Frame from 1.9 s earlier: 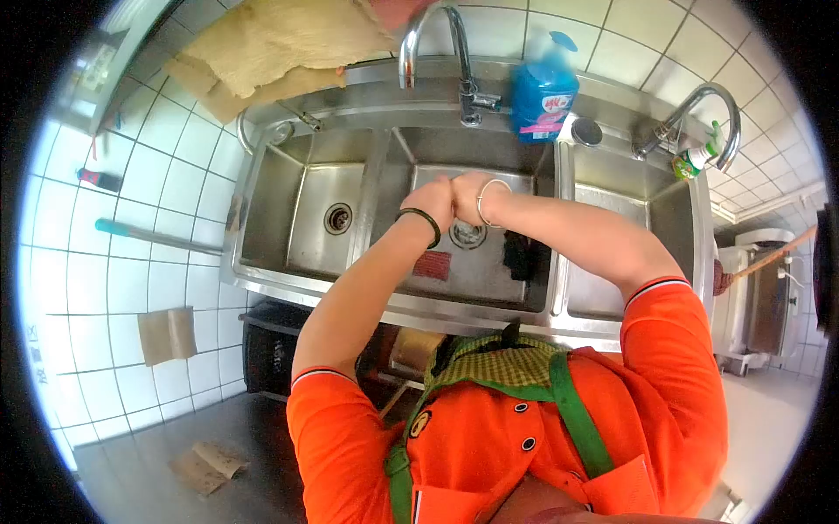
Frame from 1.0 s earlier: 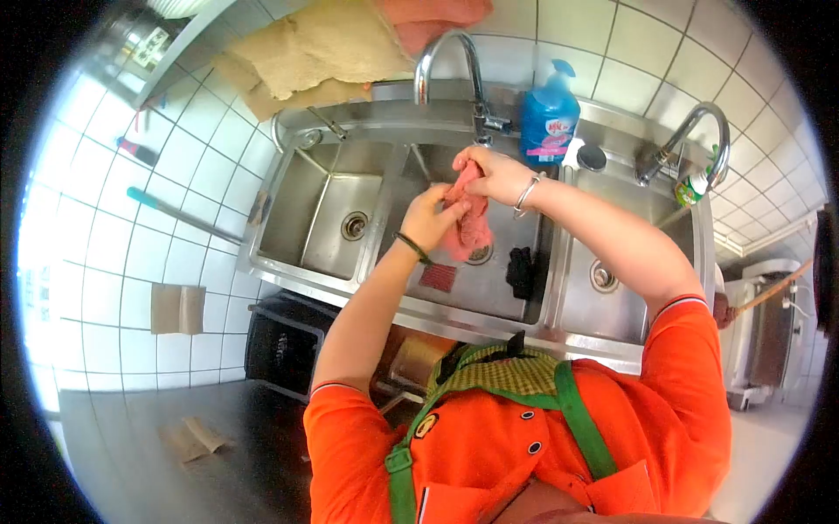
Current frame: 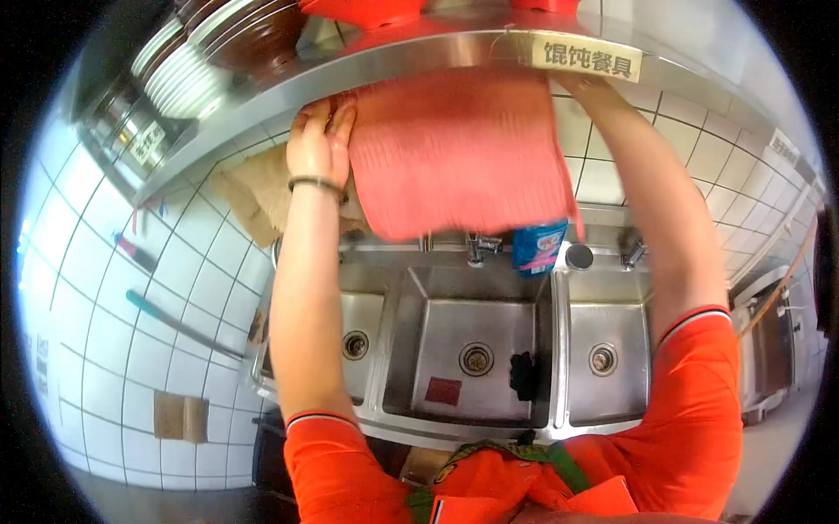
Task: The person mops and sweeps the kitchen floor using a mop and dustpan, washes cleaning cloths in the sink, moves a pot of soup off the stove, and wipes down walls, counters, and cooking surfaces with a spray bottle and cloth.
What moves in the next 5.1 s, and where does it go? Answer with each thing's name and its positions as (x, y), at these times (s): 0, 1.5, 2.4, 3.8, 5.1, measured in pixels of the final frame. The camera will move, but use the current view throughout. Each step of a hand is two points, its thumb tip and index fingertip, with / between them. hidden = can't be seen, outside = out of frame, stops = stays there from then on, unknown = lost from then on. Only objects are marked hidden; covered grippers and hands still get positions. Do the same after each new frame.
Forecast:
pink cloth: (459, 155) (455, 126) stops
purple and black cloth: (523, 376) (525, 368) hidden hidden (629, 338)
chrome faucet lever: (653, 250) (653, 250) (653, 250) (662, 229) (656, 246)
left hand: (323, 106)/(325, 94) (461, 431)/(469, 430) (474, 344)/(470, 353) (626, 359)/(632, 354) (616, 338)/(610, 332)
right hand: (539, 52)/(537, 49) (516, 385)/(515, 365) (504, 421)/(514, 418) (661, 234)/(660, 244) (652, 332)/(649, 327)

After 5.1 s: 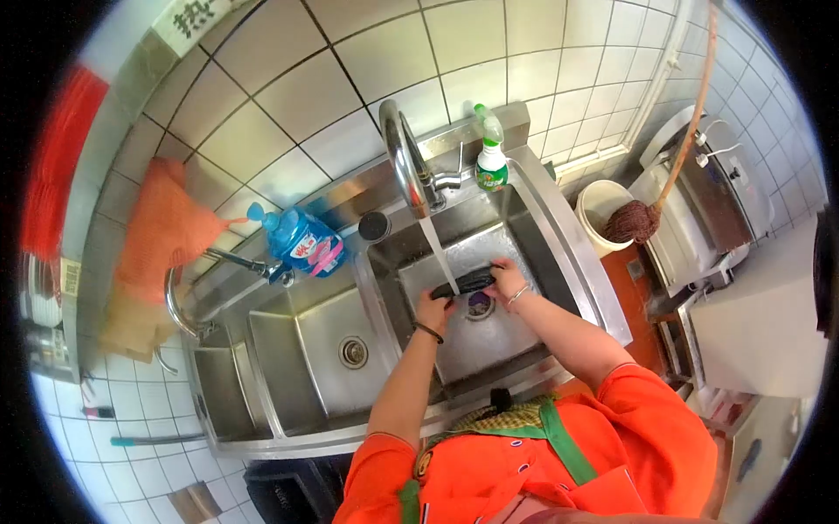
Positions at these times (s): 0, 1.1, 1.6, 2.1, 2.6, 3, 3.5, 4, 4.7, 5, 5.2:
purple and black cloth: (469, 284) (444, 316) (439, 328) (429, 336) (465, 325) (465, 332) (457, 312) (537, 336) (587, 349) (578, 345) (596, 316)
green and white spray bottle: (490, 153) (490, 153) (490, 153) (490, 153) (490, 153) (490, 153) (490, 153) (490, 153) (484, 155) (496, 160) (532, 156)
left hand: (445, 294)/(441, 288) (444, 320)/(447, 306) (421, 350)/(428, 328) (424, 335)/(424, 323) (486, 333)/(478, 339) (474, 331)/(474, 338) (447, 323)/(443, 318) (502, 355)/(477, 343) (593, 324)/(559, 320) (557, 346)/(552, 325) (583, 306)/(567, 286)
right hand: (483, 274)/(480, 268) (452, 321)/(445, 306) (433, 331)/(431, 330) (423, 356)/(427, 344) (471, 325)/(466, 316) (450, 186)/(458, 165) (470, 296)/(462, 289) (548, 309)/(529, 296) (488, 155)/(489, 108) (507, 142)/(502, 115) (534, 124)/(519, 108)

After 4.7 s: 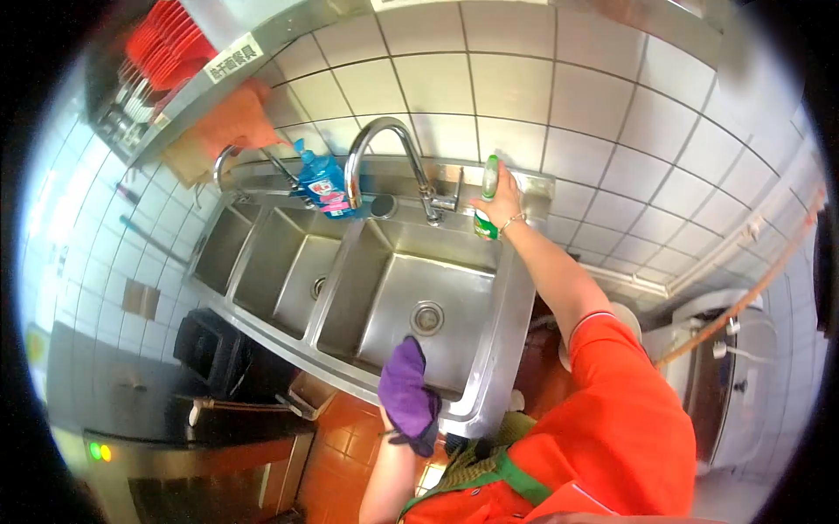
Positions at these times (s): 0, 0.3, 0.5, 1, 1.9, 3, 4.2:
purple and black cloth: (409, 393) (414, 388) (433, 376) (481, 341) (498, 168) (526, 168) (434, 91)
green and white spray bottle: (488, 203) (491, 212) (526, 228) (553, 196) (625, 244) (631, 250) (661, 231)
left hand: (431, 381)/(407, 353) (396, 372)/(407, 356) (425, 356)/(432, 334) (487, 318)/(477, 301) (486, 160)/(495, 154) (532, 147)/(535, 149) (489, 60)/(472, 50)
right hand: (474, 201)/(501, 163) (487, 198)/(504, 174) (522, 195)/(527, 176) (531, 172)/(532, 157) (613, 218)/(606, 209) (621, 226)/(615, 213) (652, 209)/(650, 197)

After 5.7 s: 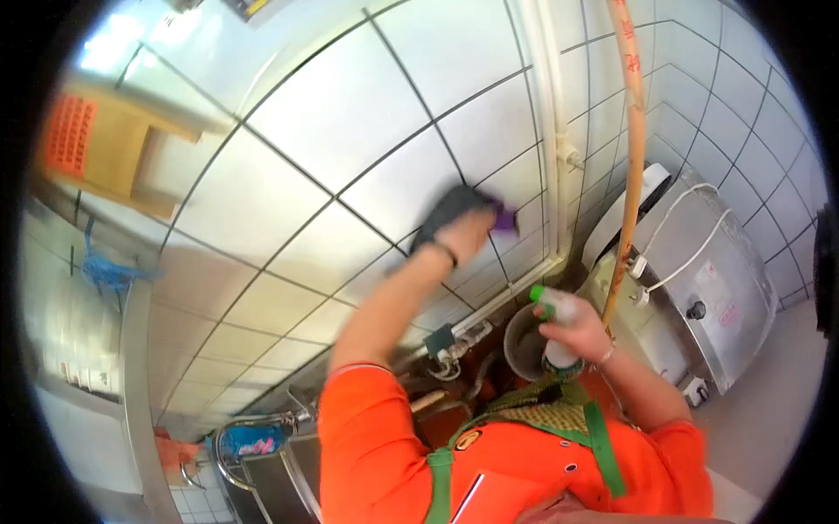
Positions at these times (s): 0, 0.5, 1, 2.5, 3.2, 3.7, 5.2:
purple and black cloth: (461, 214) (437, 215) (405, 216) (405, 287) (418, 334) (420, 314) hidden
green and white spray bottle: (560, 334) (601, 332) (549, 275) (558, 319) (545, 336) (554, 434) hidden
left hand: (480, 231)/(483, 226) (461, 226)/(478, 201) (423, 237)/(432, 222) (423, 296)/(425, 287) (433, 336)/(430, 330) (409, 320)/(409, 308) unknown
right hand: (547, 332)/(543, 304) (588, 327)/(584, 303) (531, 264)/(531, 236) (544, 320)/(545, 295) (537, 341)/(539, 324) (535, 447)/(521, 420) unknown

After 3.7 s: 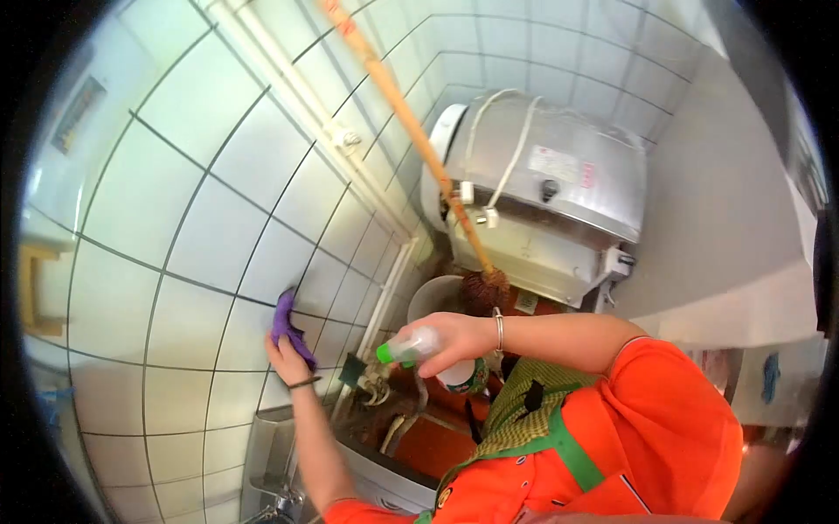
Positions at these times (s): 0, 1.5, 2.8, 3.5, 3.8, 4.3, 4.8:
purple and black cloth: (290, 327) (789, 384) hidden hidden hidden hidden (812, 290)
cream wristwatch: hidden (816, 289) (816, 289) (816, 289) (817, 287) (816, 326) (816, 326)
left hand: (282, 336)/(279, 327) (795, 369)/(796, 368) unknown

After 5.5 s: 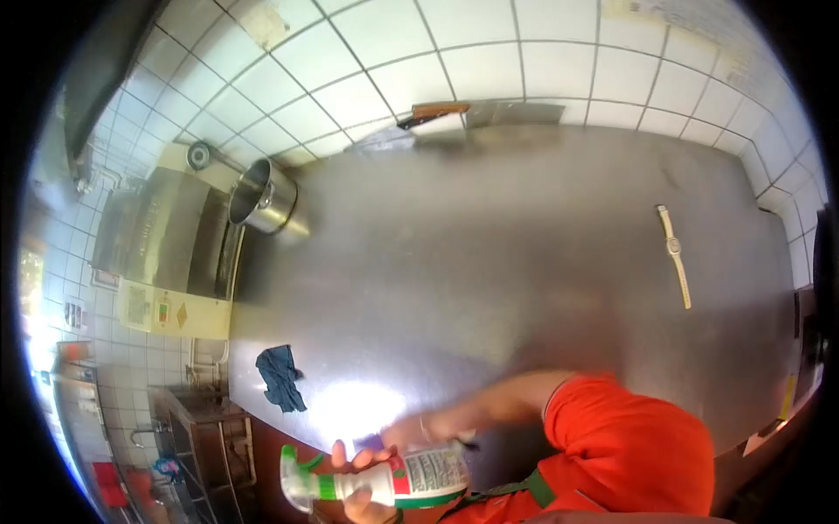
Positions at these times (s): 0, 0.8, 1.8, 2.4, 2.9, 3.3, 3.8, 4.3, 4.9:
purple and black cloth: (374, 443) (634, 75) hidden (746, 190) (764, 429) hidden hidden hidden hidden
green and white spray bottle: (380, 481) (502, 448) hidden (705, 371) (698, 466) (751, 459) hidden hidden hidden
left hand: (361, 494)/(341, 449) (477, 468)/(465, 433) unknown
right hand: (396, 455)/(400, 455) (617, 92)/(613, 90) unknown

